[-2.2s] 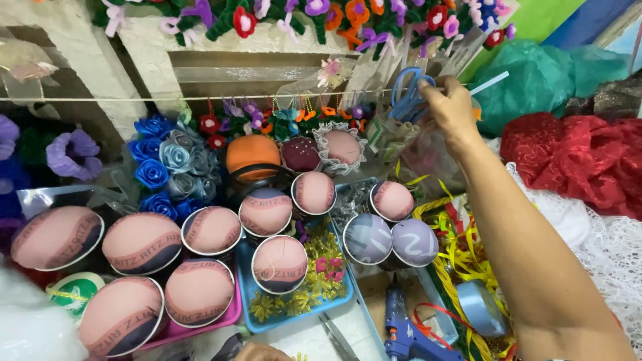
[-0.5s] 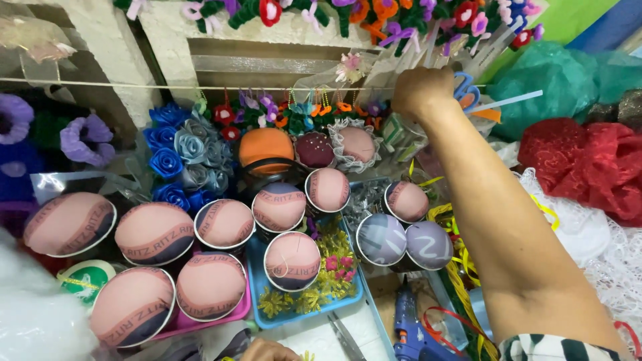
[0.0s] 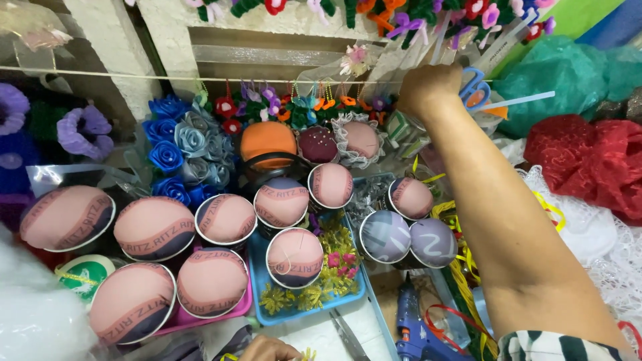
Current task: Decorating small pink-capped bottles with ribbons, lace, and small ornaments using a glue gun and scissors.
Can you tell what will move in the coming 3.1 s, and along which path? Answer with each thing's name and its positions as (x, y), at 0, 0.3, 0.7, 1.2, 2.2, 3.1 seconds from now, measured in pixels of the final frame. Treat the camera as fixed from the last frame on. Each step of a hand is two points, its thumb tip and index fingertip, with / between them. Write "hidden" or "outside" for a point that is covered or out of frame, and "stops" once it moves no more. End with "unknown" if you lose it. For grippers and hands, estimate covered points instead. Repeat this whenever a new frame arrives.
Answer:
right hand: (400, 99)/(420, 94) (404, 98)/(418, 96) (409, 99)/(419, 96) (409, 102)/(413, 101) (431, 91)/(428, 91) (422, 122)/(425, 130)

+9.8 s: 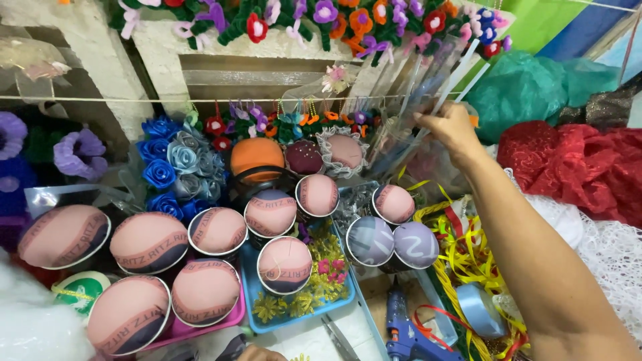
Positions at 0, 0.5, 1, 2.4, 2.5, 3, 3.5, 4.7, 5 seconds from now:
small gold tinsel flower ornament: (302, 358) (302, 358) (302, 358) (302, 358) (302, 358) (302, 358) hidden outside outside
sewing needle with white thread: (290, 253) (290, 253) (290, 253) (290, 253) (279, 245) (283, 235) (301, 272) (405, 292) (374, 319)
clear plastic packet of glue sticks: (426, 105) (426, 103) (391, 154) (391, 154) (391, 154) (391, 154) (391, 154) hidden hidden
right hand: (415, 115)/(418, 112) (418, 111)/(418, 113) (476, 128)/(469, 106) (286, 246)/(288, 237) (282, 247)/(287, 243) (286, 232)/(294, 236) (303, 278)/(314, 287) (425, 295)/(418, 298) (391, 323)/(383, 325)

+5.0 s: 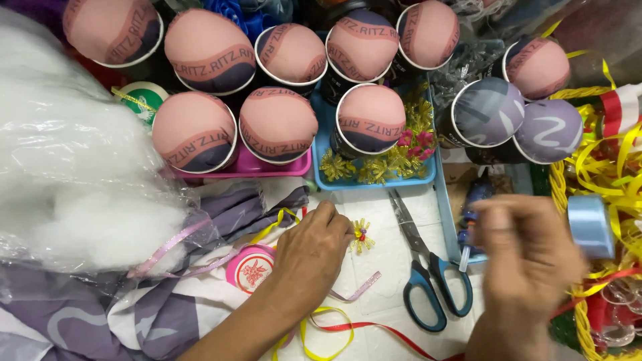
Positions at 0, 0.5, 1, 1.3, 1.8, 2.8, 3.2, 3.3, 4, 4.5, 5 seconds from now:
small gold tinsel flower ornament: (360, 237) (362, 236) (363, 233) (358, 230) (347, 238) stops
sewing needle with white thread: (471, 206) (389, 210) (406, 201) (408, 199) (380, 220) (359, 226) (359, 223) (357, 224) (354, 225) (355, 224) (351, 228)
left hand: (350, 237)/(345, 237) (347, 235)/(343, 233) (355, 225)/(352, 226) (347, 223)/(346, 225) (335, 231)/(332, 234) (344, 240)/(338, 235) (344, 241)/(337, 237) (343, 241)/(338, 237) (338, 236)/(334, 241) stops
right hand: (500, 214)/(486, 214) (401, 209)/(396, 220) (415, 201)/(410, 217) (417, 199)/(409, 214) (386, 220)/(390, 230) (369, 224)/(362, 228) (373, 220)/(364, 229) (372, 221)/(362, 228) (366, 221)/(352, 231) stops

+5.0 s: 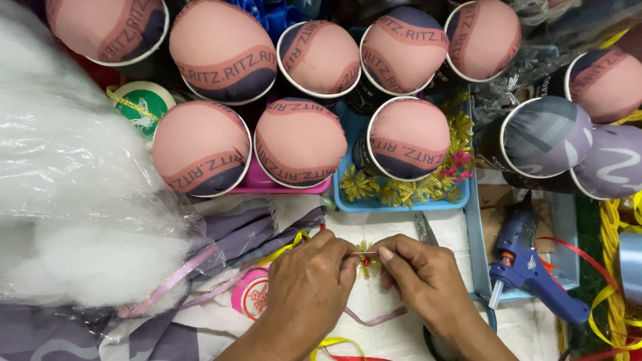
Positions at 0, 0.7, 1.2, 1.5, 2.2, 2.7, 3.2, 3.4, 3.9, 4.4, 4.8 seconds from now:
sewing needle with white thread: (368, 253) (392, 235) (393, 235) (393, 238) (385, 240) (389, 243) (390, 241) (388, 241) (387, 242) (391, 248) (370, 258)
left hand: (353, 257)/(348, 260) (348, 256)/(341, 259) (358, 262)/(351, 261) (353, 262)/(353, 264) (355, 262)/(352, 260) (354, 261)/(350, 259) (355, 255)/(356, 253) (368, 259)/(365, 256) (367, 254)/(362, 257) (358, 251)/(351, 251) (361, 252)/(356, 252)
right hand: (384, 252)/(368, 256) (409, 237)/(391, 244) (411, 236)/(393, 242) (408, 238)/(391, 244) (406, 238)/(387, 244) (404, 237)/(385, 242) (411, 237)/(390, 242) (412, 237)/(391, 241) (410, 237)/(389, 241) (406, 251)/(394, 247) (390, 273)/(373, 258)

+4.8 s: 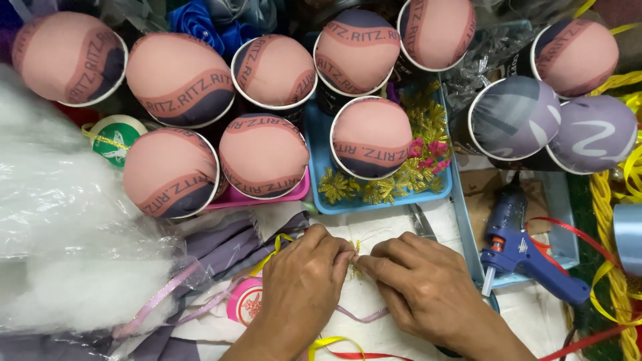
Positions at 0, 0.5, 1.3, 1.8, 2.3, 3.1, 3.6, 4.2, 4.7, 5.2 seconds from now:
sewing needle with white thread: (356, 259) (366, 252) hidden hidden hidden (359, 251) (368, 244) (402, 232) (396, 237) (394, 235)
right hand: (377, 272)/(358, 258) (391, 261)/(371, 250) (360, 257)/(368, 261) (360, 257)/(371, 262) (362, 254)/(369, 258) (372, 251)/(373, 257) (379, 247)/(378, 249) (411, 234)/(408, 237) (406, 239)/(403, 239) (404, 238)/(402, 241)

